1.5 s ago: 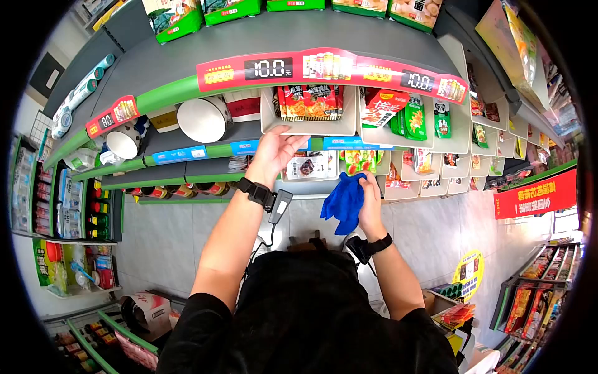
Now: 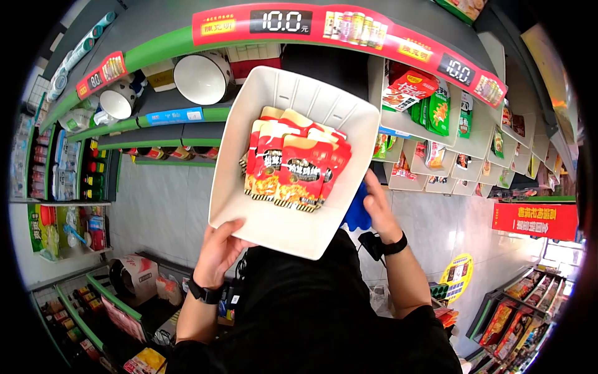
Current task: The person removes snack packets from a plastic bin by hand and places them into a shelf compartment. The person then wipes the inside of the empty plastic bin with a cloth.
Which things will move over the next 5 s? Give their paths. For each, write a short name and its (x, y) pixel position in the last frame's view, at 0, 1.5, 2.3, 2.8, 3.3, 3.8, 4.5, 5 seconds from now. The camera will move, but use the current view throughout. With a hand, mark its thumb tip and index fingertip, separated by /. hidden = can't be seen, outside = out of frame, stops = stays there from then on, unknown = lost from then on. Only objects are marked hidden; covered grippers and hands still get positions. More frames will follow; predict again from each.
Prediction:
beige plastic bin: (293, 164) (295, 203) (285, 193) (279, 190) (284, 206) (289, 208) (286, 193) (303, 171)
blue cloth: (358, 211) (317, 212) (310, 201) (312, 206) (317, 223) (324, 223) (320, 204) (333, 187)
bunch of red snack packets: (305, 171) (295, 204) (287, 196) (286, 193) (292, 209) (298, 210) (294, 196) (311, 171)
left hand: (240, 220)/(242, 202) (286, 216)/(285, 215) (296, 217)/(295, 213) (273, 197)/(273, 190) (257, 208)/(263, 202) (264, 220)/(269, 207) (263, 207)/(266, 195) (284, 173)/(286, 165)
right hand: (366, 199)/(356, 168) (310, 203)/(307, 201) (303, 194)/(300, 190) (304, 196)/(300, 190) (309, 210)/(305, 202) (313, 211)/(311, 202) (306, 194)/(307, 185) (325, 174)/(324, 167)

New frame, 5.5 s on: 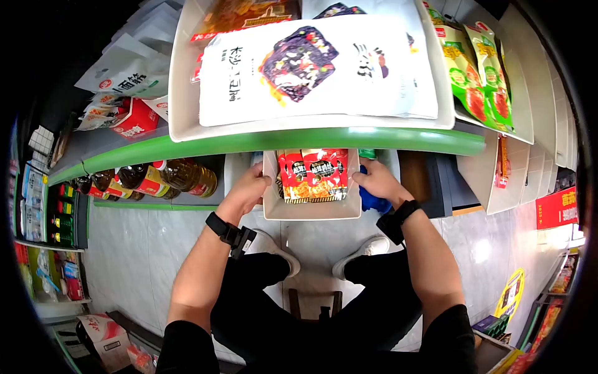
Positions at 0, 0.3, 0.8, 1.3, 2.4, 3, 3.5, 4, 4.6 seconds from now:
beige plastic bin: (311, 180) (307, 179) (339, 180) (294, 179) (265, 178) stops
blue cloth: (374, 199) (367, 196) (394, 200) (351, 192) (335, 186) (407, 181) (388, 194) (386, 197) (383, 192)
bunch of red snack packets: (325, 174) (322, 174) (350, 171) (308, 170) (279, 170) (280, 170) (280, 170) (280, 170) (286, 177)
left hand: (271, 183)/(275, 168) (272, 180)/(275, 162) (300, 179)/(308, 160) (251, 178)/(256, 158) (225, 176)/(228, 164) (243, 166)/(247, 162) (252, 167)/(252, 165) (272, 160)/(264, 144) (284, 148)/(279, 135)
right hand: (355, 176)/(354, 164) (349, 173)/(350, 165) (382, 177)/(383, 167) (337, 173)/(342, 161) (323, 170)/(326, 161) (421, 156)/(422, 155) (382, 188)/(384, 180) (382, 179)/(385, 170) (359, 166)/(359, 162)

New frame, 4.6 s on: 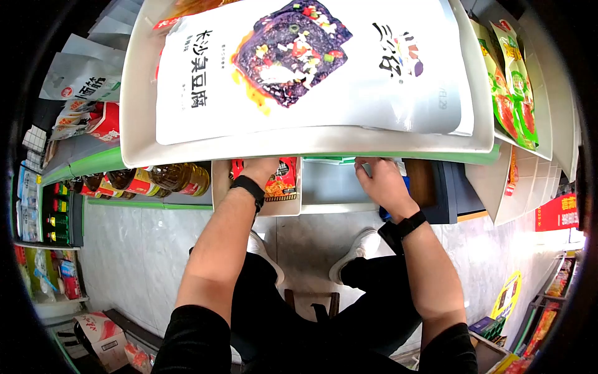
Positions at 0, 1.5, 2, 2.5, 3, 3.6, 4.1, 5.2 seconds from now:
bunch of red snack packets: (280, 178) (302, 182) (364, 160) (349, 159) (342, 159) (356, 158) (361, 157) hidden
left hand: (279, 146)/(274, 131) (297, 165)/(294, 154) (270, 164)/(265, 159) (244, 160)/(242, 155) (238, 162)/(235, 156) (246, 164)/(244, 158) (248, 163)/(241, 156) (271, 167)/(259, 146)
right hand: (360, 168)/(360, 163) (314, 175)/(313, 164) (375, 147)/(379, 139) (359, 145)/(359, 144) (355, 137)/(351, 142) (355, 136)/(352, 139) (362, 131)/(359, 131) (299, 171)/(299, 165)

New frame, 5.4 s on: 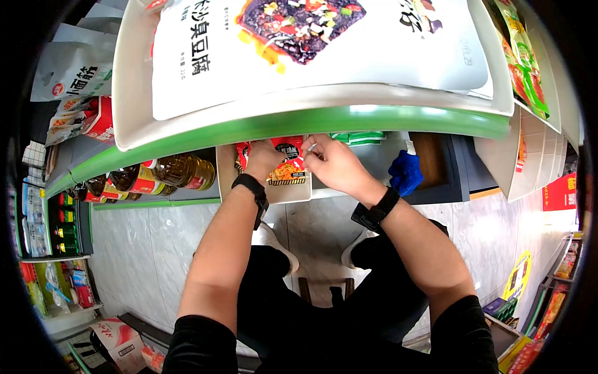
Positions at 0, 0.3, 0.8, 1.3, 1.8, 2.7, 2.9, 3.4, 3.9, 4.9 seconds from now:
bunch of red snack packets: (286, 159) (287, 158) (285, 159) (305, 159) (351, 158) (362, 140) (369, 144) (369, 151) (368, 145) (368, 145)
left hand: (285, 154)/(269, 136) (282, 155)/(263, 138) (282, 144)/(275, 134) (289, 124)/(294, 124) (338, 137)/(335, 131) (328, 164)/(330, 162) (309, 155)/(310, 152) (258, 138)/(255, 130) (263, 138)/(256, 132) (300, 150)/(295, 138)
right hand: (307, 155)/(307, 152) (311, 157)/(310, 149) (310, 156)/(310, 153) (313, 148)/(326, 129) (362, 150)/(354, 144) (386, 114)/(384, 114) (384, 112)/(381, 112) (375, 115)/(368, 118) (282, 136)/(281, 134) (284, 142)/(284, 142)

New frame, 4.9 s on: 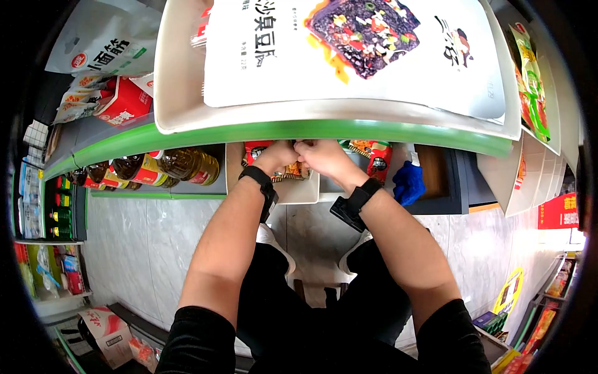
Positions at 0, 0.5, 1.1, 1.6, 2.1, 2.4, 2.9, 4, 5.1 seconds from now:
bunch of red snack packets: (290, 165) (297, 166) (289, 161) (325, 169) (346, 178) (349, 177) (352, 177) (361, 177) (358, 180)
left hand: (310, 154)/(305, 141) (310, 157)/(305, 138) (280, 152)/(287, 141) (321, 148)/(321, 138) (339, 161)/(341, 152) (340, 155)/(345, 146) (340, 155)/(340, 145) (335, 152)/(335, 143) (262, 141)/(257, 137)
right hand: (296, 144)/(295, 144) (302, 144)/(302, 144) (293, 145)/(291, 148) (326, 163)/(320, 153) (349, 187)/(339, 170) (347, 190)/(338, 167) (357, 168)/(346, 154) (362, 172)/(352, 152) (386, 147)/(384, 139)

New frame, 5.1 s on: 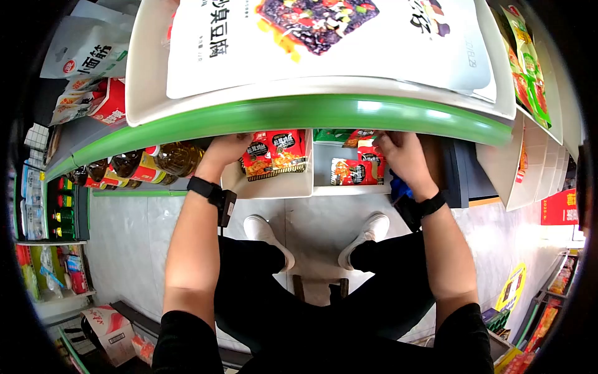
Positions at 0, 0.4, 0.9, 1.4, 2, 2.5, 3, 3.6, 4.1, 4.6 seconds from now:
bunch of red snack packets: (278, 151) (278, 152) (282, 152) (286, 152) (283, 146) (315, 164) (319, 167) (321, 169) (319, 170) (376, 149)
left hand: (254, 135)/(250, 132) (268, 153)/(256, 146) (281, 143)/(269, 134) (285, 143)/(274, 133) (277, 126)/(274, 124) (304, 163)/(307, 147) (308, 156)/(313, 147) (312, 157)/(317, 153) (312, 156)/(313, 155) (303, 148)/(305, 156)
right hand: (379, 138)/(377, 130) (332, 148)/(331, 147) (334, 150)/(333, 149) (338, 150)/(338, 150) (341, 148)/(339, 149) (319, 152)/(318, 135) (321, 165)/(322, 138) (324, 163)/(322, 146) (326, 160)/(322, 145) (384, 128)/(387, 116)

